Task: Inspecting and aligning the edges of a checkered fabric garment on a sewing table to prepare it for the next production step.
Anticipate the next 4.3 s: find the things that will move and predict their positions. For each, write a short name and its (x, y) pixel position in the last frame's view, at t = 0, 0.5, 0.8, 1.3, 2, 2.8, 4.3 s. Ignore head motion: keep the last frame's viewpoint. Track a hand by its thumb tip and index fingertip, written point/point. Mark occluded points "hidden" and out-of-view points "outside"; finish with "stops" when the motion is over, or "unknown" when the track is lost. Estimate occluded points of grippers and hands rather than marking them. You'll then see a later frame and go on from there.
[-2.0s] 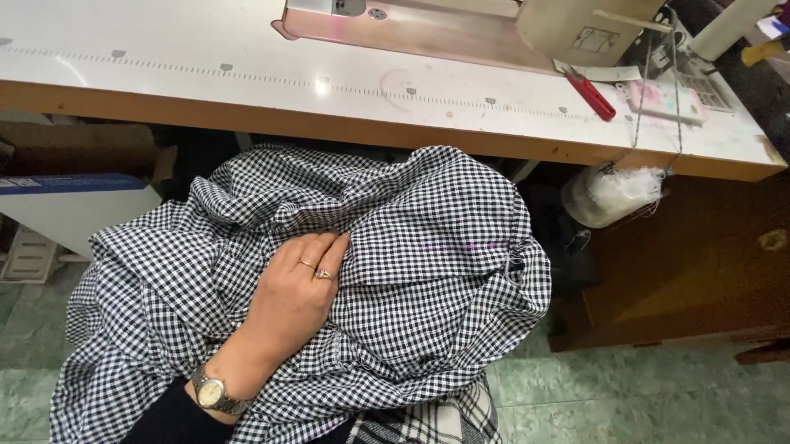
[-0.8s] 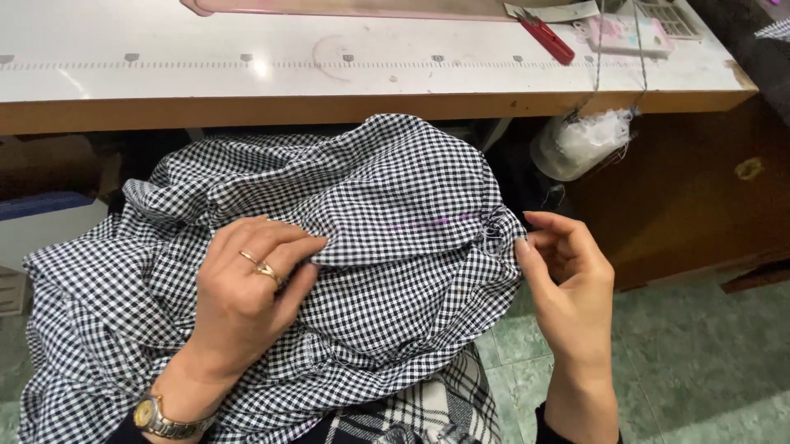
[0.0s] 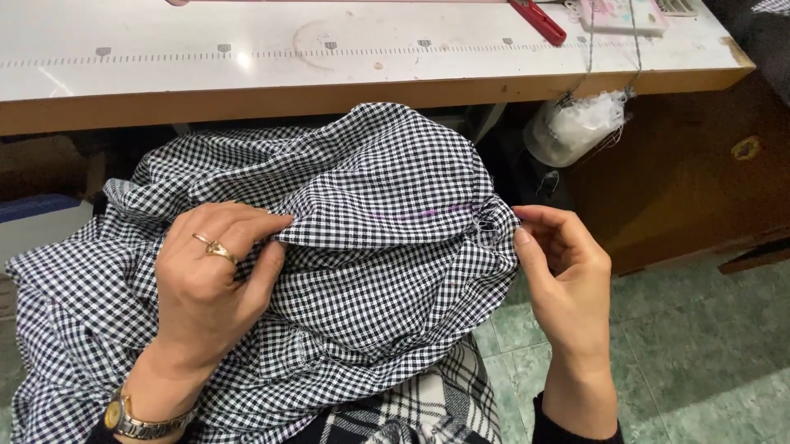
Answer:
black-and-white checkered garment: (302, 271) (303, 272) (301, 274) (305, 273) (308, 277) (292, 275) (341, 289)
left hand: (277, 232)/(282, 222) (281, 238)/(286, 229) (281, 242)/(286, 231) (284, 242)/(289, 232) (294, 249)/(294, 229) (253, 202)/(285, 210) (361, 233)/(360, 196)
right hand: (519, 231)/(515, 214) (482, 225)/(504, 189) (485, 212)/(492, 188) (504, 208)/(497, 191) (475, 210)/(492, 176) (497, 189)/(495, 171) (417, 234)/(432, 231)

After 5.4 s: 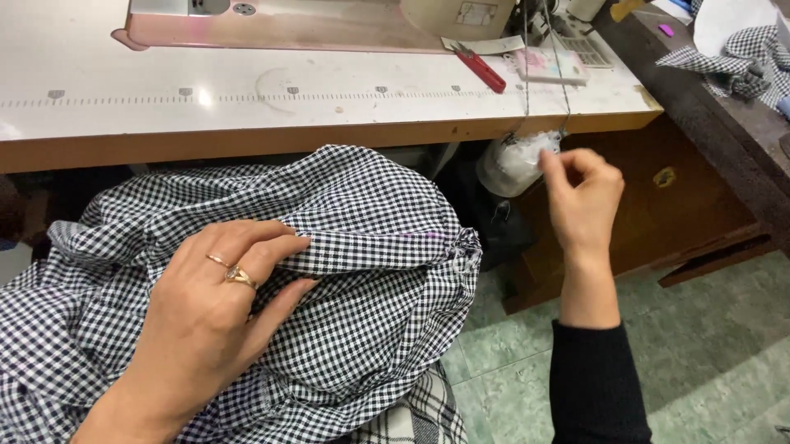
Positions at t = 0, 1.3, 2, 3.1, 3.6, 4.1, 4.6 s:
black-and-white checkered garment: (315, 308) (313, 303) (301, 303) (296, 303) (268, 304) (262, 303) (256, 285)
left hand: (309, 277)/(301, 238) (297, 292)/(290, 287) (283, 283)/(274, 281) (280, 218)/(285, 202) (465, 425)/(428, 360) (439, 370)/(408, 346) (377, 349)/(373, 344)
right hand: (546, 151)/(544, 164) (438, 242)/(463, 234) (468, 228)/(466, 227) (453, 261)/(445, 250) (461, 246)/(458, 237) stops

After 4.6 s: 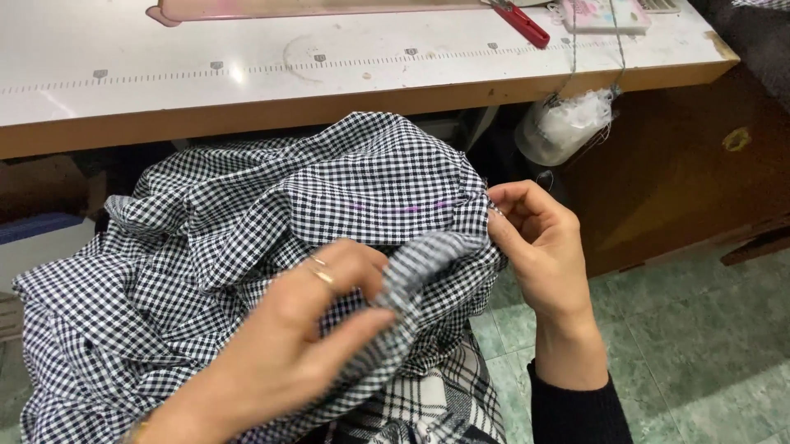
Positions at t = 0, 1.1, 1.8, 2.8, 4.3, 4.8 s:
left hand: (395, 318)/(391, 312) (434, 236)/(432, 218) (449, 229)/(441, 219) (449, 236)/(442, 220) (441, 283)/(450, 274) (456, 249)/(443, 233)
right hand: (484, 213)/(483, 200) (474, 218)/(472, 208) (465, 226)/(466, 212) (467, 223)/(461, 216) (476, 238)/(470, 228) (475, 239)/(470, 230)

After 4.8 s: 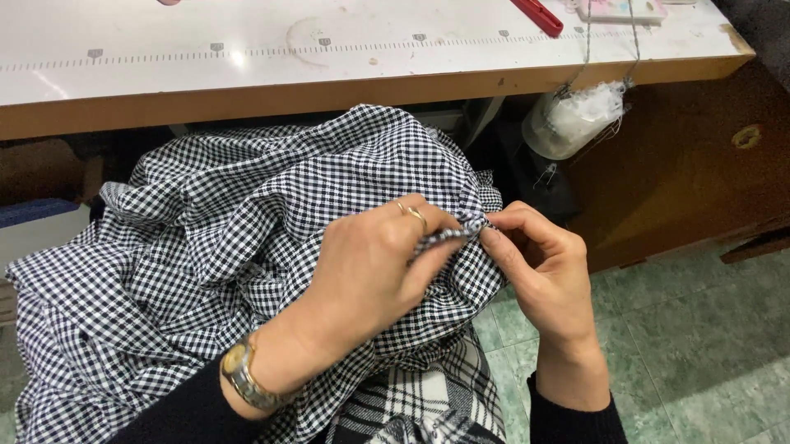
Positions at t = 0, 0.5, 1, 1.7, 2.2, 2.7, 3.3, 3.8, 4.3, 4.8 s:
black-and-white checkered garment: (274, 253) (271, 239) (333, 275) (291, 273) (306, 263) (273, 310) (217, 282) (218, 285) (214, 263) (291, 244)
left hand: (465, 244)/(452, 228) (459, 209)/(451, 206) (429, 134)/(428, 135) (329, 35)/(347, 36) (290, 82)/(299, 67) (382, 158)/(385, 138) (395, 245)/(403, 220) (402, 236)/(405, 204) (404, 222)/(399, 219) (314, 389)/(281, 367)
right hand: (484, 234)/(478, 225) (479, 236)/(479, 223) (493, 187)/(465, 196) (436, 239)/(396, 255) (529, 30)/(524, 82) (410, 165)/(393, 109) (432, 180)/(422, 158) (441, 183)/(433, 165) (457, 179)/(454, 172) (494, 170)/(486, 171)

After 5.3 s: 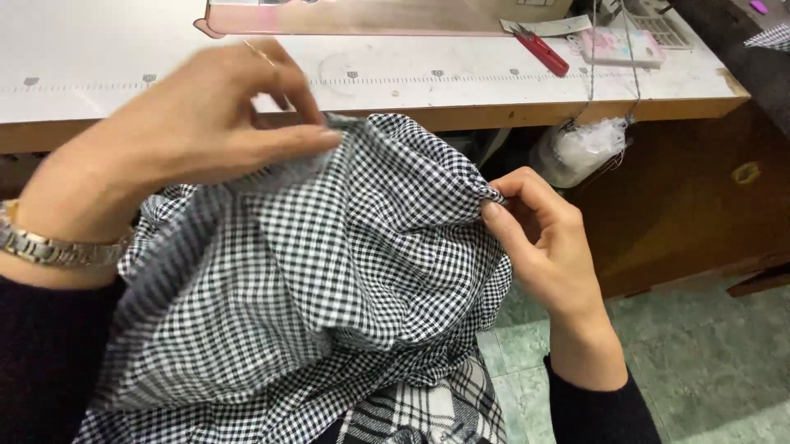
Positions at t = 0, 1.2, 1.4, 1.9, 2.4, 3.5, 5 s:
black-and-white checkered garment: (321, 271) (329, 282) (328, 282) (327, 287) (328, 286) (330, 292) (326, 279)
left hand: (333, 125)/(319, 111) (428, 198)/(412, 200) (432, 191)/(420, 193) (429, 229)/(441, 187) (412, 215)/(439, 185) (448, 200)/(444, 201) (291, 297)/(274, 280)
right hand: (487, 204)/(484, 203) (474, 219)/(466, 205) (478, 217)/(470, 211) (477, 220)/(478, 211) (463, 220)/(464, 204) (459, 223)/(457, 207) (500, 225)/(499, 215)

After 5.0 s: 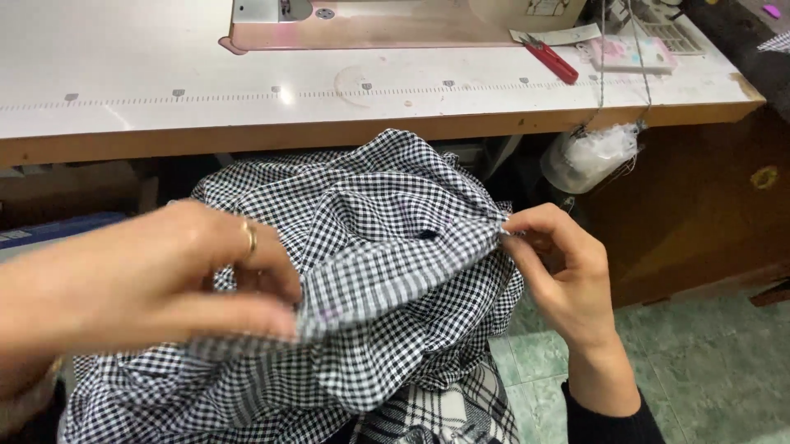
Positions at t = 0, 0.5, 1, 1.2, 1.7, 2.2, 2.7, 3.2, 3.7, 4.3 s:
black-and-white checkered garment: (333, 290) (346, 297) (301, 269) (295, 303) (280, 318) (273, 309) (273, 323) (264, 329) (275, 296) (336, 277)
left hand: (299, 307)/(283, 290) (351, 195)/(352, 180) unknown
right hand: (506, 237)/(504, 227) (561, 248)/(563, 239) (470, 186)/(470, 180) (418, 202)/(408, 194) (412, 189)/(400, 187) (415, 192)/(402, 170) (403, 193)/(381, 171) (429, 174)/(410, 157) (492, 111)/(480, 100) (461, 141)/(446, 151)

